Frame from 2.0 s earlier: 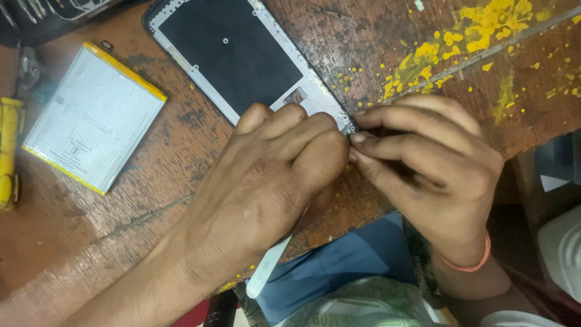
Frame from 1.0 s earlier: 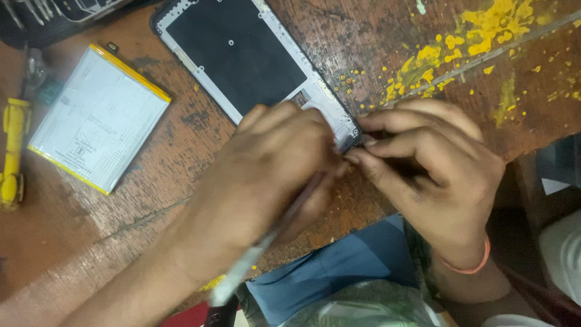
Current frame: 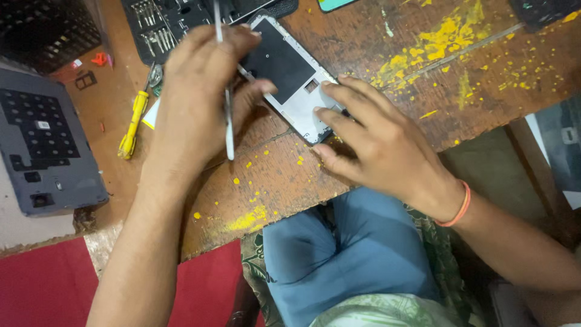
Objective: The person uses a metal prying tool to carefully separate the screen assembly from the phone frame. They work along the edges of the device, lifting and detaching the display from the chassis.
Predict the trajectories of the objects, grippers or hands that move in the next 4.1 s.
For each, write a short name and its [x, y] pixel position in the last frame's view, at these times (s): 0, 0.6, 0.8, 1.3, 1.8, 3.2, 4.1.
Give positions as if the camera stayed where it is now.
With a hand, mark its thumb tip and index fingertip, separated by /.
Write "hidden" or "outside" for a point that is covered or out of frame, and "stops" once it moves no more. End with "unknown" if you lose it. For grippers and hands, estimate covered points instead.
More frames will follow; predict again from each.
opened phone chassis: [290, 80] [303, 81] [301, 88] [286, 107] [276, 103] stops
metal tweezers: [224, 80] [233, 78] [210, 75] [241, 137] [293, 124] [300, 125] [302, 126]
left hand: [272, 86]/[248, 42] [265, 73]/[247, 34] [245, 54]/[226, 27] [293, 100]/[283, 89] [324, 99]/[312, 95] [324, 102]/[317, 84] [328, 110]/[320, 87]
right hand: [319, 150]/[322, 114] [325, 144]/[365, 63] [343, 144]/[370, 52] [347, 147]/[357, 45] [338, 145]/[358, 29] stops

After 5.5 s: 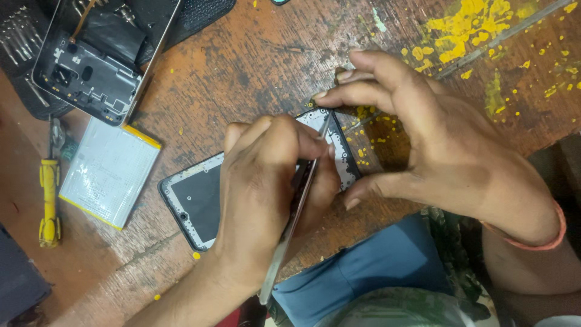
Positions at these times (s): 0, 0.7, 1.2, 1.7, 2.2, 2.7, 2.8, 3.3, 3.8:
metal tweezers: [297, 207] [285, 211] [296, 210] [297, 210] [294, 214] stops
left hand: [330, 168]/[317, 155] [328, 165]/[309, 162] [333, 172]/[315, 161] [331, 176]/[312, 165] [334, 172]/[316, 165] [330, 176]/[310, 163] [331, 172]/[312, 161] [330, 175]/[315, 164] [327, 183]/[312, 173]
right hand: [353, 200]/[356, 52] [354, 192]/[352, 61] [352, 196]/[349, 65] [352, 197]/[347, 73] [351, 197]/[348, 78] stops

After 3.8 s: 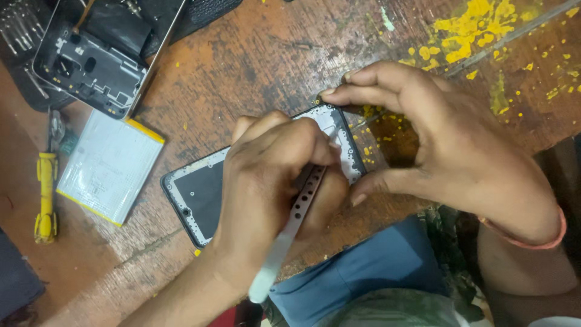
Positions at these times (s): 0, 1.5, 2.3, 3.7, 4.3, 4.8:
metal tweezers: [299, 209] [302, 206] [301, 213] [298, 217] stops
left hand: [334, 179]/[320, 169] [339, 172]/[325, 162] [342, 174]/[322, 168] [355, 177]/[323, 175] [352, 175]/[326, 174] [357, 177]/[327, 176]
right hand: [357, 195]/[358, 73] [357, 188]/[356, 72] [359, 188]/[358, 72] [359, 185]/[361, 66] [361, 184]/[357, 68] [361, 179]/[360, 67]

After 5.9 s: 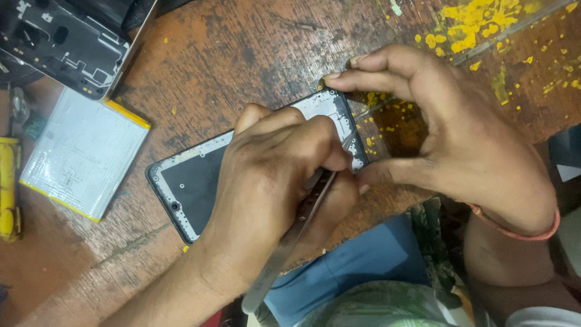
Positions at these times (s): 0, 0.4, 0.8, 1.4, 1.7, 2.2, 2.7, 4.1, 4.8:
left hand: [350, 183]/[330, 181] [348, 174]/[330, 168] [349, 174]/[327, 168] [362, 172]/[332, 165] [353, 177]/[329, 168] [354, 180]/[331, 172] [352, 177]/[334, 173] [352, 183]/[335, 180] [351, 189]/[333, 185]

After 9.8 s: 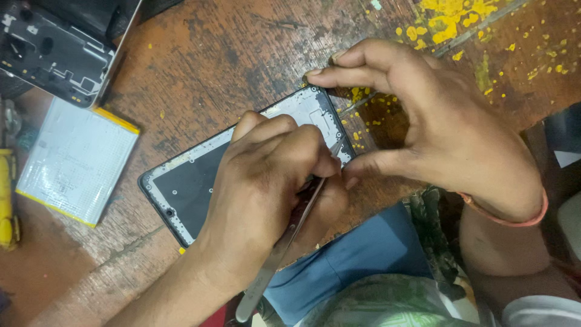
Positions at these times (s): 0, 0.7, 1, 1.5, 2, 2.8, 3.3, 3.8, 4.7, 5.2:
opened phone chassis: [247, 167] [264, 193] [280, 196] [349, 287] outside outside outside outside outside outside
metal tweezers: [291, 231] [173, 283] [171, 293] outside outside outside hidden hidden outside outside
left hand: [341, 186]/[318, 187] [199, 274]/[163, 177] [255, 283]/[160, 201] unknown
right hand: [346, 172]/[348, 61] [364, 192]/[358, 31] [375, 186]/[368, 30] [517, 178]/[431, 55] [482, 324]/[473, 297] outside outside outside outside outside

